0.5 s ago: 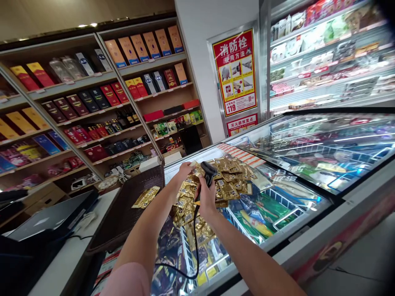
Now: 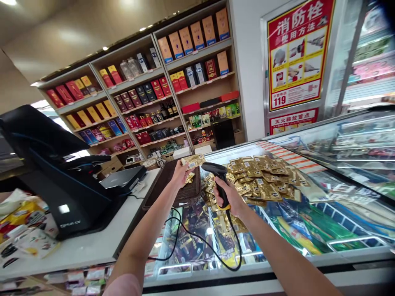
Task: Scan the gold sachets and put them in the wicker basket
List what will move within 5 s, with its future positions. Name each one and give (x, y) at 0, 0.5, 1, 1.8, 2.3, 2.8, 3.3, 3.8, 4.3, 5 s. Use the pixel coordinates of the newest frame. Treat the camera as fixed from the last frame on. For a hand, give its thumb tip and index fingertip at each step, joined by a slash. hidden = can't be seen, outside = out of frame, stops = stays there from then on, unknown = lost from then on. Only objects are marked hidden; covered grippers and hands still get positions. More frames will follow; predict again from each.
black and yellow barcode scanner: (218, 175) (213, 179) (213, 178) (221, 173) (232, 167) (227, 170) (205, 188) (206, 187) (215, 180) (232, 176)
gold sachet: (194, 161) (188, 165) (185, 166) (182, 179) (182, 179) hidden hidden hidden hidden hidden
gold sachet: hidden hidden hidden hidden (220, 171) (205, 164) (179, 171) (181, 172) (183, 178) hidden
left hand: (190, 161)/(187, 161) (183, 166)/(180, 166) (180, 168)/(176, 168) (177, 166)/(175, 167) (222, 176)/(220, 173) (203, 162)/(201, 166) (172, 174)/(175, 172) (174, 174)/(177, 174) (182, 169)/(178, 165) (218, 196)/(215, 187)
right hand: (216, 178)/(215, 185) (211, 185)/(212, 189) (212, 185)/(212, 188) (220, 180)/(215, 181) (229, 173)/(227, 179) (224, 176)/(221, 176) (203, 200)/(206, 200) (204, 198)/(206, 199) (214, 187)/(220, 192) (236, 179)/(239, 187)

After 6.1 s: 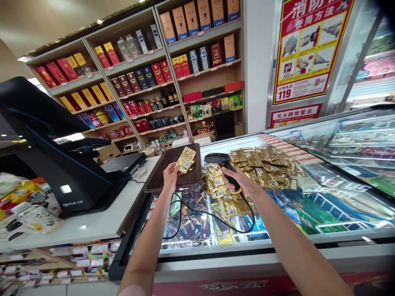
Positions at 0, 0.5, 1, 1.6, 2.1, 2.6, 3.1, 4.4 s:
black and yellow barcode scanner: (222, 164) (213, 173) (229, 159) (234, 157) (234, 158) (226, 161) (208, 175) (227, 161)
gold sachet: (186, 159) (189, 164) (182, 170) (182, 170) (182, 170) hidden hidden hidden
gold sachet: hidden hidden hidden hidden (211, 173) (200, 163) (186, 164) hidden
left hand: (180, 164)/(180, 164) (183, 167)/(183, 166) (177, 165)/(175, 162) (198, 180)/(207, 172) (207, 180)/(211, 176) (195, 162)/(195, 163) (180, 167)/(180, 167) (216, 182)/(212, 172)
right hand: (222, 170)/(224, 175) (214, 182)/(218, 184) (229, 164)/(230, 172) (234, 161)/(233, 168) (235, 161)/(234, 170) (226, 167)/(226, 173) (209, 186)/(210, 186) (229, 164)/(230, 175)

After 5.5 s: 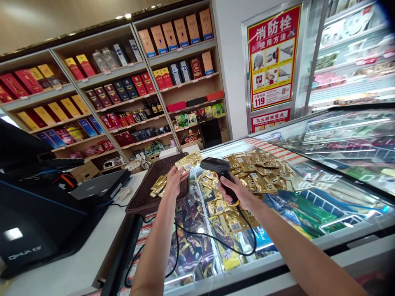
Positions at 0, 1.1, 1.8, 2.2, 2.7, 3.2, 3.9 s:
black and yellow barcode scanner: (220, 171) (226, 168) (227, 167) (213, 180) (211, 183) (233, 184) (274, 218)
gold sachet: hidden hidden (211, 178) (184, 172) (183, 173) (171, 187) hidden
left hand: (185, 167)/(183, 167) (178, 168)/(170, 164) (212, 192)/(209, 187) (183, 172)/(183, 175) (181, 172)/(180, 176) (209, 192)/(208, 192) (225, 207)/(221, 200)
right hand: (220, 180)/(222, 185) (226, 173)/(222, 178) (226, 173)/(227, 182) (213, 189)/(216, 192) (211, 194)/(216, 196) (229, 191)/(238, 197) (270, 228)/(280, 237)

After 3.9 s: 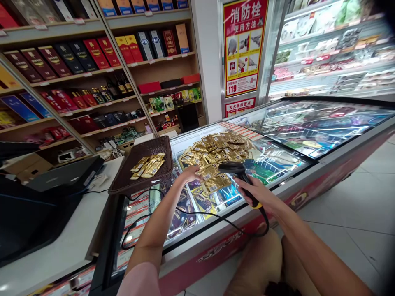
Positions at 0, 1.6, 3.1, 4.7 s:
black and yellow barcode scanner: (238, 173) (180, 153) (206, 161) (225, 153)
gold sachet: (208, 171) (149, 157) hidden hidden
left hand: (203, 178)/(200, 173) (147, 157)/(144, 156) (174, 149)/(172, 149) (187, 141)/(185, 140)
right hand: (235, 179)/(241, 186) (179, 159)/(186, 163) (205, 172)/(210, 174) (224, 160)/(228, 165)

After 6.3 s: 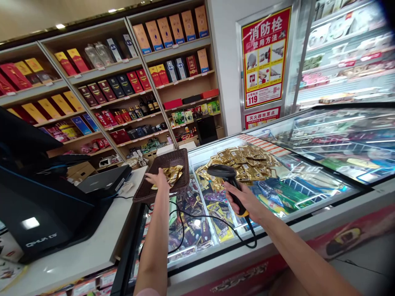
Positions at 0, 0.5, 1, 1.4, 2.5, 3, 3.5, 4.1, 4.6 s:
black and yellow barcode scanner: (227, 177) (246, 174) (242, 178) (229, 179) (239, 177) (253, 178) (241, 181) (224, 173) (233, 177)
gold sachet: hidden hidden (209, 176) (202, 169) hidden hidden hidden hidden hidden
gold sachet: hidden hidden hidden hidden hidden (214, 166) (204, 168) (196, 155) hidden
left hand: (163, 165)/(157, 162) (222, 176)/(213, 171) (216, 179)/(208, 173) (202, 169)/(200, 169) (180, 162)/(179, 158) (219, 162)/(211, 160) (200, 161)/(197, 162) (188, 156)/(189, 156) (163, 158)/(160, 158)
right hand: (225, 185)/(228, 191) (243, 181)/(246, 188) (239, 186)/(243, 193) (227, 188)/(232, 193) (236, 185)/(240, 190) (250, 186)/(255, 193) (237, 188)/(241, 194) (221, 177)/(220, 182) (230, 182)/(234, 193)

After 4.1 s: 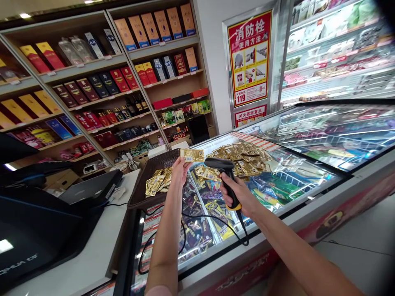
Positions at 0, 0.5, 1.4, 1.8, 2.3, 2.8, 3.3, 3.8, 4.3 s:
black and yellow barcode scanner: (225, 171) (234, 174) (246, 177) (239, 179) (235, 178) (236, 182) (257, 177) (258, 177) (247, 179)
gold sachet: hidden hidden (214, 174) (200, 159) (200, 157) hidden hidden hidden hidden
gold sachet: hidden hidden hidden hidden hidden hidden (241, 191) (237, 192) (205, 159)
left hand: (185, 157)/(186, 157) (158, 160)/(155, 160) (211, 173)/(209, 175) (193, 158)/(189, 160) (193, 157)/(191, 158) unknown
right hand: (223, 175)/(221, 181) (232, 180)/(235, 190) (244, 182)/(245, 191) (236, 185)/(240, 194) (232, 187)/(236, 196) (233, 188)/(238, 197) (254, 182)/(254, 189) (255, 183)/(257, 193) (244, 184)/(245, 192)

